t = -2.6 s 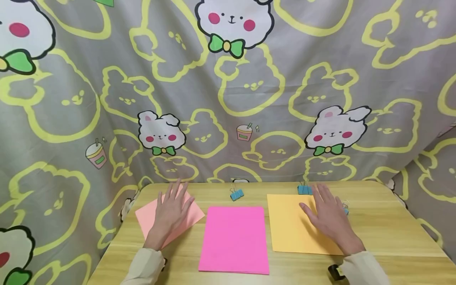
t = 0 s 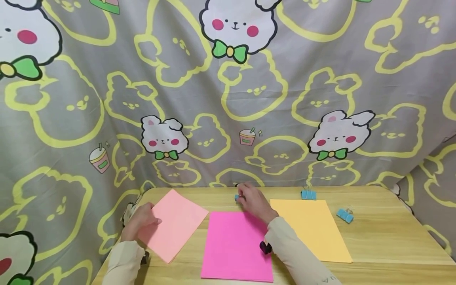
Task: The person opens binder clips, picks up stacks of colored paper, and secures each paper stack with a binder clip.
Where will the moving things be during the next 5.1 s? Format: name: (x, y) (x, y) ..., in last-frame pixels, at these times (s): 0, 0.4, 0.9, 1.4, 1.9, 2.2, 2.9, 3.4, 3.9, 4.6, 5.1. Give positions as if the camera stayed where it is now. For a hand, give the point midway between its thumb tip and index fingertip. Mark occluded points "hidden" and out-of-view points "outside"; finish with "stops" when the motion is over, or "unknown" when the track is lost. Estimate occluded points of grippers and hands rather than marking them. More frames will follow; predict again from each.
light pink paper stack: (171, 225) (174, 225) (169, 203) (174, 197) (174, 196) (175, 195) (176, 196) (195, 198) (210, 204) (226, 212) (233, 215)
blue binder clip: (239, 198) (255, 198) (283, 204) (301, 205) (310, 205) (310, 207) (312, 211) (306, 214) (301, 211) (285, 212) (278, 213)
left hand: (154, 217) (154, 218) (150, 204) (160, 206) (162, 206) (163, 207) (164, 206) (182, 208) (198, 212) (213, 216) (219, 218)
right hand: (239, 201) (253, 201) (282, 202) (303, 201) (311, 202) (314, 205) (317, 210) (313, 215) (306, 214) (291, 216) (284, 219)

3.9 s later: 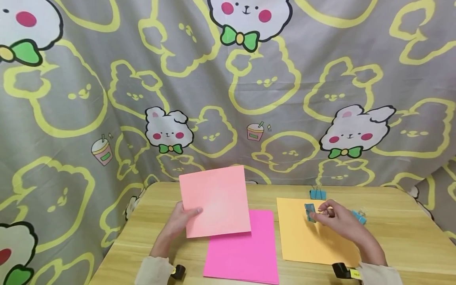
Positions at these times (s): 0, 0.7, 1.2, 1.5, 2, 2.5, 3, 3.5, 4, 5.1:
light pink paper stack: (215, 201) (232, 210) (238, 214) (241, 217) (244, 219) (245, 219) (246, 220) (247, 219) (249, 220) (242, 248)
blue binder clip: (311, 212) (294, 212) (286, 213) (284, 213) (280, 216) (277, 217) (277, 220) (278, 218) (280, 216) (264, 231)
left hand: (202, 209) (217, 214) (224, 216) (226, 219) (229, 220) (230, 221) (231, 222) (231, 222) (229, 219) (229, 229)
right hand: (317, 215) (300, 217) (292, 219) (290, 220) (285, 221) (282, 222) (282, 224) (283, 222) (285, 218) (265, 231)

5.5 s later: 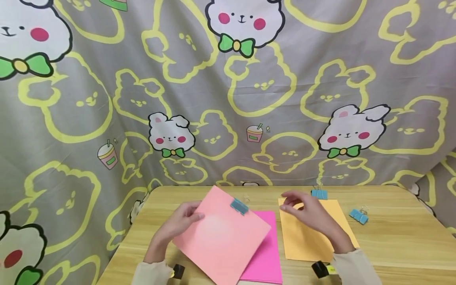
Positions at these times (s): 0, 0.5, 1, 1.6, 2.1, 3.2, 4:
light pink paper stack: (223, 234) (185, 222) (179, 223) (181, 226) (181, 228) (176, 225) (176, 225)
blue binder clip: (239, 206) (197, 191) (187, 198) stops
blue binder clip: (320, 194) (320, 194) (320, 194) (315, 193) (316, 188) (324, 212) (326, 212)
left hand: (208, 213) (169, 209) (160, 216) (158, 217) (159, 222) (213, 201) (248, 220)
right hand: (282, 204) (311, 187) (317, 185) (319, 186) (323, 187) (329, 213) (326, 214)

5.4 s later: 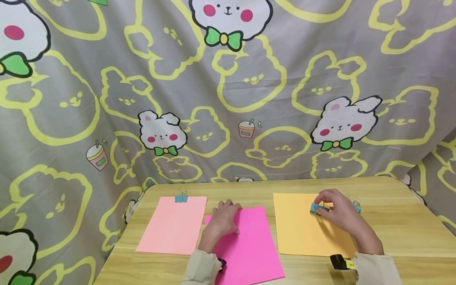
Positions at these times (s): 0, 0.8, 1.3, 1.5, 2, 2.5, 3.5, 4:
hot pink paper stack: (246, 245) (246, 249) (236, 196) (235, 196) (236, 193) (236, 192) (239, 196) (242, 199)
blue binder clip: (319, 210) (315, 212) (310, 213) (309, 213) (309, 213) (312, 212) (312, 210) (307, 203)
left hand: (242, 224) (234, 228) (220, 196) (220, 196) (222, 197) (222, 199) (224, 199) (227, 201)
right hand: (318, 210) (315, 208) (311, 209) (310, 208) (310, 209) (312, 207) (312, 207) (311, 203)

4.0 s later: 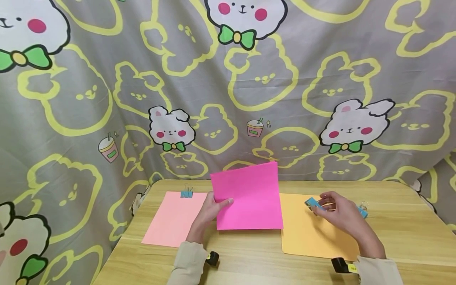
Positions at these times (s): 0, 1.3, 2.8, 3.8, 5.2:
hot pink paper stack: (248, 198) (256, 199) (260, 203) (263, 203) (267, 238)
blue binder clip: (313, 204) (305, 192) (293, 198) (291, 199) (283, 216)
left hand: (233, 199) (241, 201) (245, 204) (248, 205) (254, 212)
right hand: (318, 204) (317, 193) (306, 198) (303, 199) (289, 208)

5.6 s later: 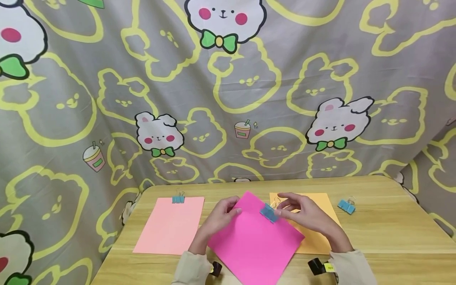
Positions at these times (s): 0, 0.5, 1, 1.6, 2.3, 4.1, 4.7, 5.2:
hot pink paper stack: (255, 239) (238, 228) (236, 225) (238, 229) (238, 230) (232, 228) stops
blue binder clip: (269, 213) (245, 198) (236, 197) (236, 201) stops
blue binder clip: (346, 207) (346, 207) (346, 207) (346, 207) (345, 208) hidden (359, 212) (359, 212)
left hand: (244, 210) (222, 201) (216, 208) (213, 210) (214, 215) unknown
right hand: (280, 204) (319, 188) (355, 197) (355, 200) (353, 202) unknown

